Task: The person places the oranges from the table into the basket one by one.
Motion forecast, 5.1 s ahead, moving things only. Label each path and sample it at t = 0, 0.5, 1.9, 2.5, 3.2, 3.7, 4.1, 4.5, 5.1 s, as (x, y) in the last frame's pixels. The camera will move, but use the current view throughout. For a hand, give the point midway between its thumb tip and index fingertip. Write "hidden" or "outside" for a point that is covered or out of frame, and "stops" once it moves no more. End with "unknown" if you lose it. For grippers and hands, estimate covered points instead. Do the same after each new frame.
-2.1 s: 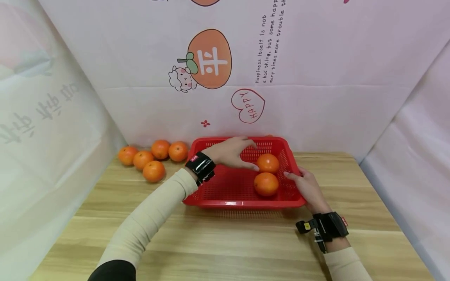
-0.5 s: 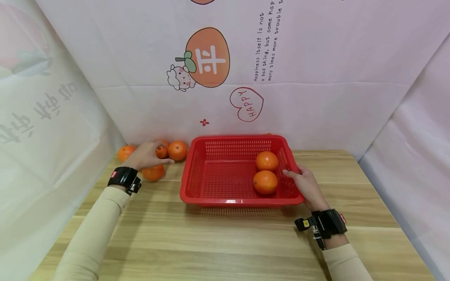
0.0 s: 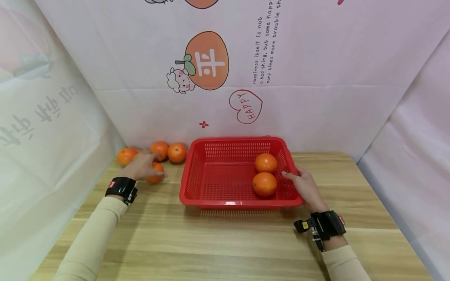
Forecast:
orange: (153, 172) (156, 172) (156, 172) (155, 171) (155, 165) (156, 159) (161, 157) (166, 155) (172, 152)
left hand: (167, 167) (173, 177) (170, 176) (168, 175) (168, 168) (170, 161) (175, 159) (182, 157) (188, 156)

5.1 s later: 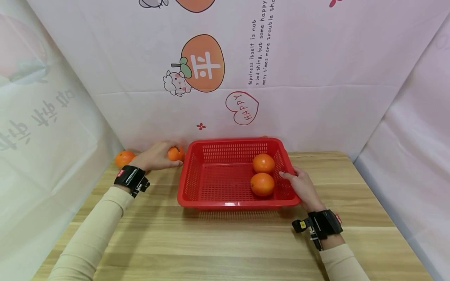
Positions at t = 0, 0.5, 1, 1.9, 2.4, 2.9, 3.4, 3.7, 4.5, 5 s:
orange: (170, 155) (176, 154) (187, 153) (206, 154) (218, 150) (226, 155) (232, 158) (236, 160) (243, 166) (244, 165)
left hand: (186, 158) (191, 157) (202, 157) (221, 159) (232, 156) (239, 159) (246, 161) (249, 163) (256, 170) (256, 168)

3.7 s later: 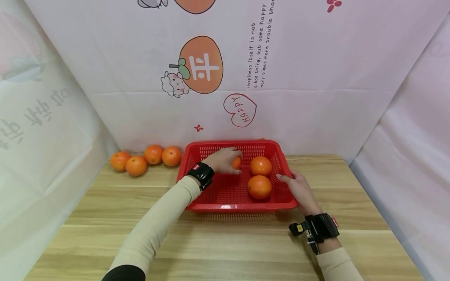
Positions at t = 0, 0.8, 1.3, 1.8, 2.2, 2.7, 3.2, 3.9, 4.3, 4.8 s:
orange: (233, 162) (241, 168) stops
left hand: (246, 165) (253, 172) (254, 170) (255, 168) (255, 168) (255, 163) (253, 159) (239, 149) (222, 141) (196, 136)

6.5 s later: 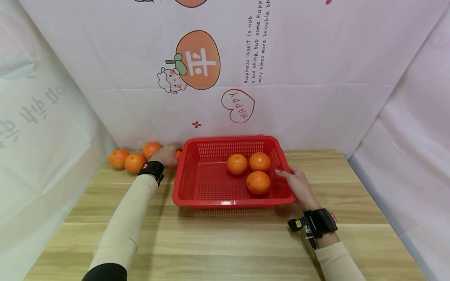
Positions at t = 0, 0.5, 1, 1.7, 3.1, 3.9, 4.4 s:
orange: (174, 155) (171, 155) (165, 144) (178, 141) (221, 162) (233, 173) (234, 178)
left hand: (188, 156) (184, 158) (178, 148) (191, 145) (233, 166) (245, 180) (246, 186)

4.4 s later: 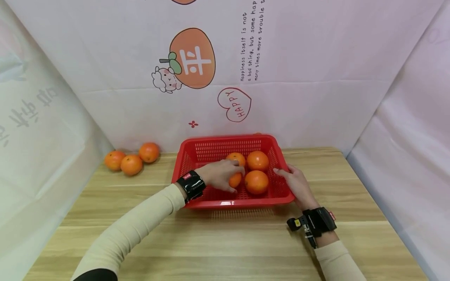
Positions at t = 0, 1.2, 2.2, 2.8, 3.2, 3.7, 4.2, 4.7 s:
orange: (232, 178) (233, 184) (238, 185) (239, 181) stops
left hand: (244, 185) (246, 190) (249, 190) (249, 181) (245, 175) (234, 156) (209, 140) (179, 142)

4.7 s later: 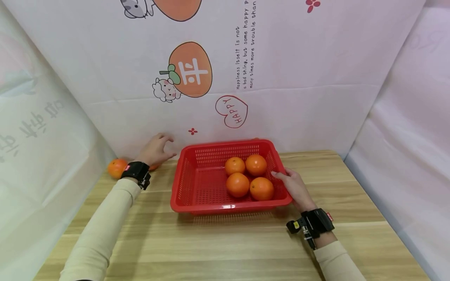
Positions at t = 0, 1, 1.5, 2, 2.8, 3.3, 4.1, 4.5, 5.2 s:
orange: (151, 160) (153, 158) (157, 161) (158, 161) (164, 157) (166, 156) (182, 146) (196, 151) (209, 154)
left hand: (179, 148) (162, 157) (171, 164) (171, 165) (177, 161) (179, 158) (195, 148) (209, 154) (223, 157)

